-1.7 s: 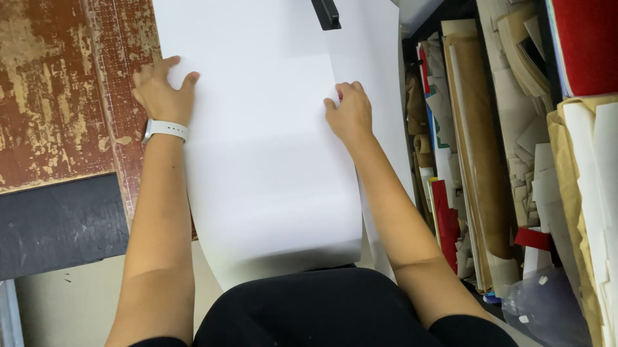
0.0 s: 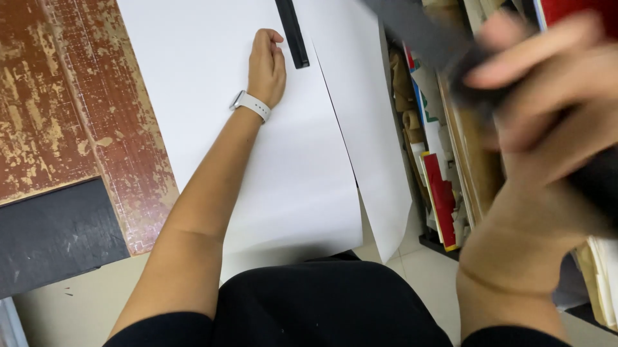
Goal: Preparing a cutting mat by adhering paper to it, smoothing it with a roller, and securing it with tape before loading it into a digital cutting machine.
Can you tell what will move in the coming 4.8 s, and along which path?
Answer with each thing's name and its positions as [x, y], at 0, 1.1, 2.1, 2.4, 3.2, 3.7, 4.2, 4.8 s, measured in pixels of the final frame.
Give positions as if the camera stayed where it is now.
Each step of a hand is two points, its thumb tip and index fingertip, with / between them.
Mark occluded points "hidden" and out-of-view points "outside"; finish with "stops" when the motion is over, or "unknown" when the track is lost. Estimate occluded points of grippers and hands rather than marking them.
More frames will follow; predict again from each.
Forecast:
white paper sheet: [256, 130] [299, 177] stops
long white paper offcut: [362, 125] [362, 125] [337, 128] [364, 133] [397, 136] [393, 128] [386, 124] [398, 126]
black paper cutter blade arm: [464, 67] [369, 166] [366, 161] [366, 161] [366, 161] [366, 161] [363, 159] [396, 148]
left hand: [272, 50]/[280, 44] [284, 79]/[293, 71] [279, 167]/[276, 154] [276, 165]/[272, 153] [276, 164]/[268, 152] [458, 267]/[445, 216] [413, 234]/[403, 226] [458, 214]/[433, 234]
right hand: [495, 31]/[499, 69] [374, 215]/[382, 171] [398, 193]/[394, 199] [424, 211]/[423, 213] [466, 207]/[468, 206] [457, 202]/[458, 203] [457, 202]/[459, 200] [471, 203]/[472, 199]

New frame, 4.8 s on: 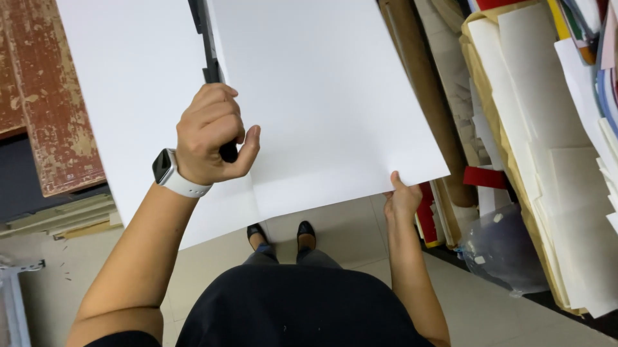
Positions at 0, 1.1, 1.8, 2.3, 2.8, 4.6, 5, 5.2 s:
white paper sheet: [140, 106] [140, 106] [140, 106] [140, 106] [140, 106] [62, 138] [133, 59] [123, 6]
long white paper offcut: [328, 101] [397, 183] [581, 296] [533, 176] outside hidden hidden hidden
black paper cutter blade arm: [212, 72] [205, 55] stops
left hand: [254, 124]/[238, 147] [323, 190]/[313, 151] [350, 269]/[337, 250] [367, 220]/[380, 179] [277, 252]/[267, 221] outside outside [47, 61]/[32, 48]
right hand: [396, 172]/[402, 171] [449, 265]/[452, 262] outside outside outside unknown

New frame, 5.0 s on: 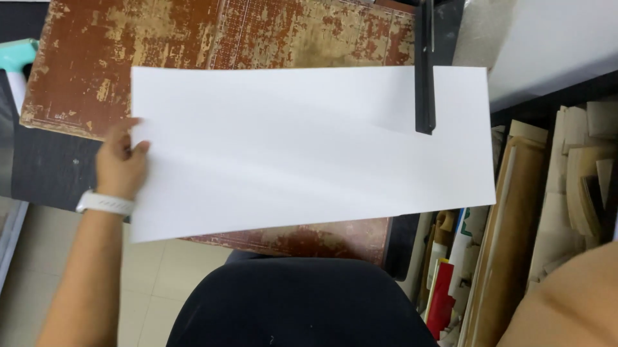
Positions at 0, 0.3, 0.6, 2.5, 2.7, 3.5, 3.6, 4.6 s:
white paper sheet: [309, 149] [342, 118] [349, 92] [341, 77] [333, 77] [322, 69] stops
short white paper offcut: hidden hidden hidden hidden hidden [441, 104] [443, 103] [554, 310]
black paper cutter blade arm: [420, 255] [420, 255] [420, 255] hidden [466, 231] [474, 245] [468, 246] [492, 155]
left hand: [142, 147]/[138, 126] [226, 103]/[219, 84] [281, 63]/[275, 44] [288, 52]/[282, 35] [285, 54]/[277, 36] [429, 154]/[444, 137] [432, 153]/[449, 139] [401, 200]/[415, 181]
right hand: [592, 131]/[556, 155] [462, 209]/[445, 227] [441, 189]/[437, 190] unknown

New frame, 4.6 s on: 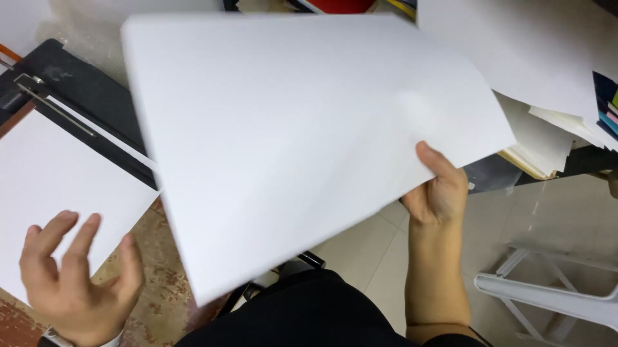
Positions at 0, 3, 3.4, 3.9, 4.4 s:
left hand: [127, 230]/[93, 219] outside outside outside outside

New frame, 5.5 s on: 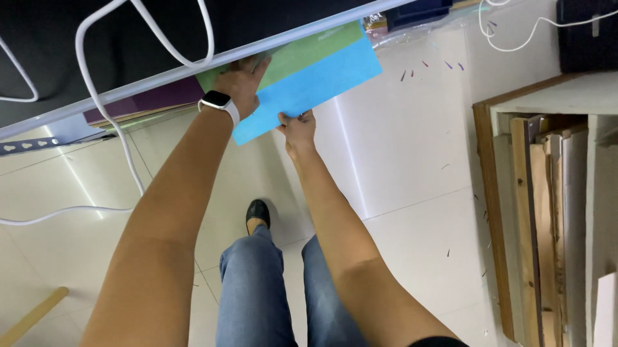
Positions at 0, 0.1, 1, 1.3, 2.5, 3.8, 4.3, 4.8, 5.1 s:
blue cutting mat: [309, 87] [312, 89] [329, 102] [352, 104] [609, 129] hidden hidden hidden hidden
green cutting mat: [295, 56] [293, 55] [205, 75] [300, 62] outside outside outside outside hidden
left hand: [249, 96]/[268, 57] [239, 105]/[268, 58] [248, 72]/[253, 58] [264, 85]/[262, 81] outside/[617, 299] outside outside outside outside
right hand: [279, 113]/[288, 100] [284, 120]/[291, 105] [311, 152]/[322, 139] [300, 88]/[294, 83] outside outside outside outside outside

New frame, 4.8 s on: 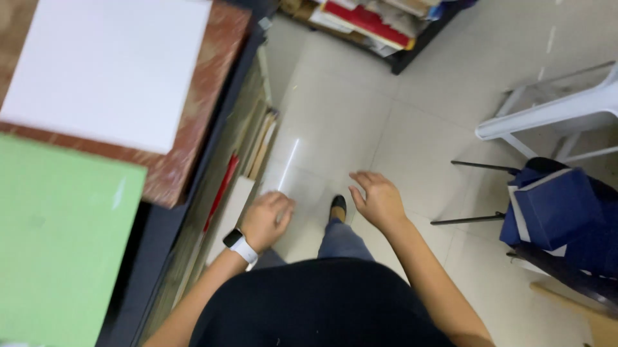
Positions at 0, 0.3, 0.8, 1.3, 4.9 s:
left hand: [291, 209]/[292, 207] [336, 187]/[336, 177] [355, 134]/[348, 131] [418, 39]/[410, 41] outside
right hand: [352, 188]/[351, 177] [475, 170]/[474, 163] [594, 25]/[594, 19] outside [76, 194]/[56, 200]

